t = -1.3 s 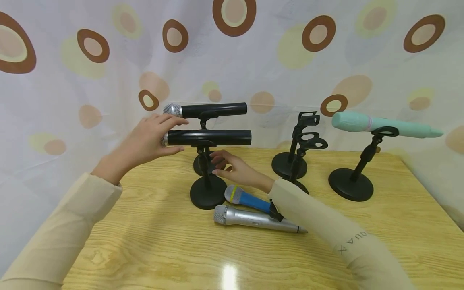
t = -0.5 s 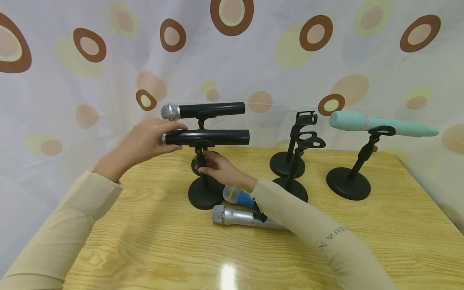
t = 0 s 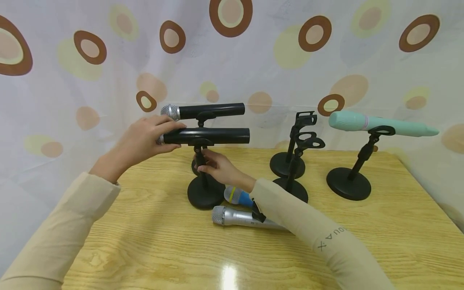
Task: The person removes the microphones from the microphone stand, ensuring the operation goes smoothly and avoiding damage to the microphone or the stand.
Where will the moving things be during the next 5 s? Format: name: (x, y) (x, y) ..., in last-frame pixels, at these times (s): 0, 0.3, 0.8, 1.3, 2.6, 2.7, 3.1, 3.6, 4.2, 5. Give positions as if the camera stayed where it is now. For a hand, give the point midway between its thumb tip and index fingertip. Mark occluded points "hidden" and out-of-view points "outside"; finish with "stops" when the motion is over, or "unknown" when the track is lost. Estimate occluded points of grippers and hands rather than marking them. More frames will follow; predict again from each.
black microphone with silver head: (199, 136) (198, 134) (197, 133) (195, 128) (198, 119) (198, 119) (199, 117) (200, 117) (200, 117) (171, 107)
black microphone stand: (204, 173) (204, 172) (204, 171) (204, 167) (218, 165) (218, 165) (220, 164) (225, 164) (230, 164) (240, 160)
left hand: (189, 139) (190, 138) (188, 136) (186, 131) (188, 124) (188, 124) (189, 123) (189, 123) (189, 122) (162, 119)
right hand: (203, 162) (202, 160) (202, 158) (202, 154) (212, 150) (213, 149) (215, 151) (218, 151) (222, 151) (235, 146)

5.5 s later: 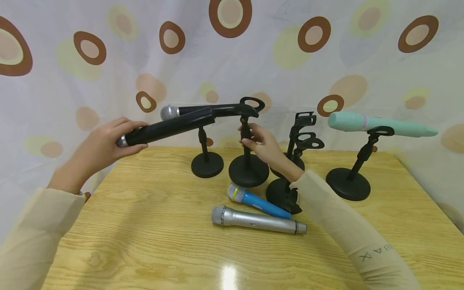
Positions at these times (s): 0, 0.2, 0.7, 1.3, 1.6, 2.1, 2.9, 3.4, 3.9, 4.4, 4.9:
black microphone with silver head: (162, 130) (164, 141) (168, 166) (175, 183) (175, 187) stops
left hand: (155, 139) (158, 149) (164, 171) (171, 185) (173, 189) (173, 191) (174, 191) (174, 192) (174, 186) (177, 176) (179, 162)
right hand: (245, 135) (248, 135) (252, 140) (253, 144) (253, 145) (253, 146) (255, 146) (259, 144) (257, 149) (242, 157) (227, 158)

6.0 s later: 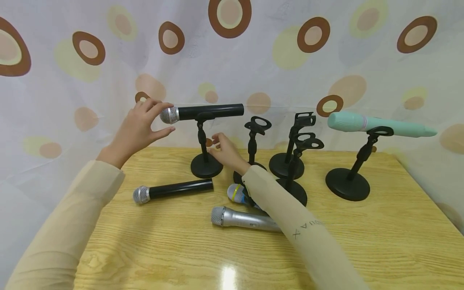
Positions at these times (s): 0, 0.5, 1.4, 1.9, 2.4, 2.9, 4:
left hand: (181, 120) (184, 116) (189, 116) (190, 117) (191, 117) (188, 114) (185, 110)
right hand: (216, 143) (213, 138) (208, 139) (208, 137) (208, 138) (206, 135) (206, 134)

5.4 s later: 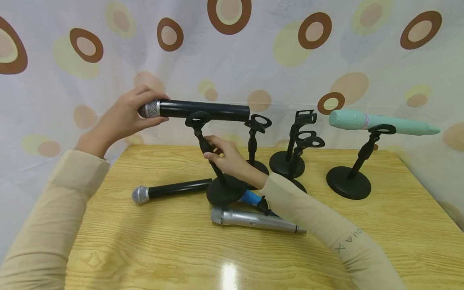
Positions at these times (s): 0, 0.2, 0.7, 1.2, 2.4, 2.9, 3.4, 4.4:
black microphone with silver head: (193, 110) (183, 99) (168, 107) (161, 127) (161, 164) (162, 167) stops
black microphone stand: (213, 160) (214, 163) (214, 158) (217, 146) (217, 142) (216, 144) stops
left hand: (174, 112) (166, 106) (153, 114) (150, 134) (154, 168) (155, 171) (156, 175) (157, 178)
right hand: (208, 147) (209, 148) (211, 142) (216, 133) (219, 130) (218, 133) stops

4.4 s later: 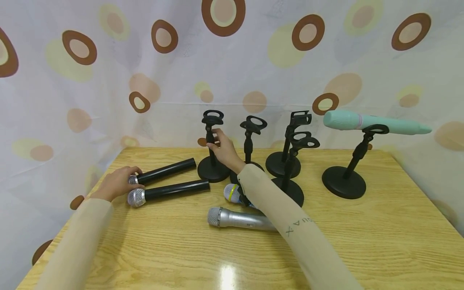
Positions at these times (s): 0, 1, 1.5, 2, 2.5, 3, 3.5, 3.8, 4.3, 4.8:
left hand: (153, 181) (155, 176) (161, 171) (180, 170) (205, 172) (226, 170) (253, 160) (268, 150) (298, 132) (318, 121)
right hand: (214, 138) (219, 138) (227, 145) (242, 158) (269, 169) (306, 172) (338, 161) (358, 155) (361, 151) (353, 149)

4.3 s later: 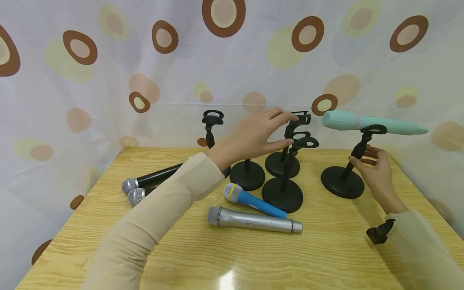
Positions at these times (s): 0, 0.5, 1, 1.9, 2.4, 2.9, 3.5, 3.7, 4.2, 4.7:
black microphone stand: (352, 162) (351, 162) (351, 162) (353, 160) (355, 160) (357, 161) (360, 162) stops
left hand: (298, 132) (318, 122) (331, 121) (347, 124) (350, 123) (351, 127) (348, 130) (346, 130) (343, 131) (340, 130)
right hand: (359, 151) (351, 149) (349, 148) (350, 147) (352, 146) (352, 148) stops

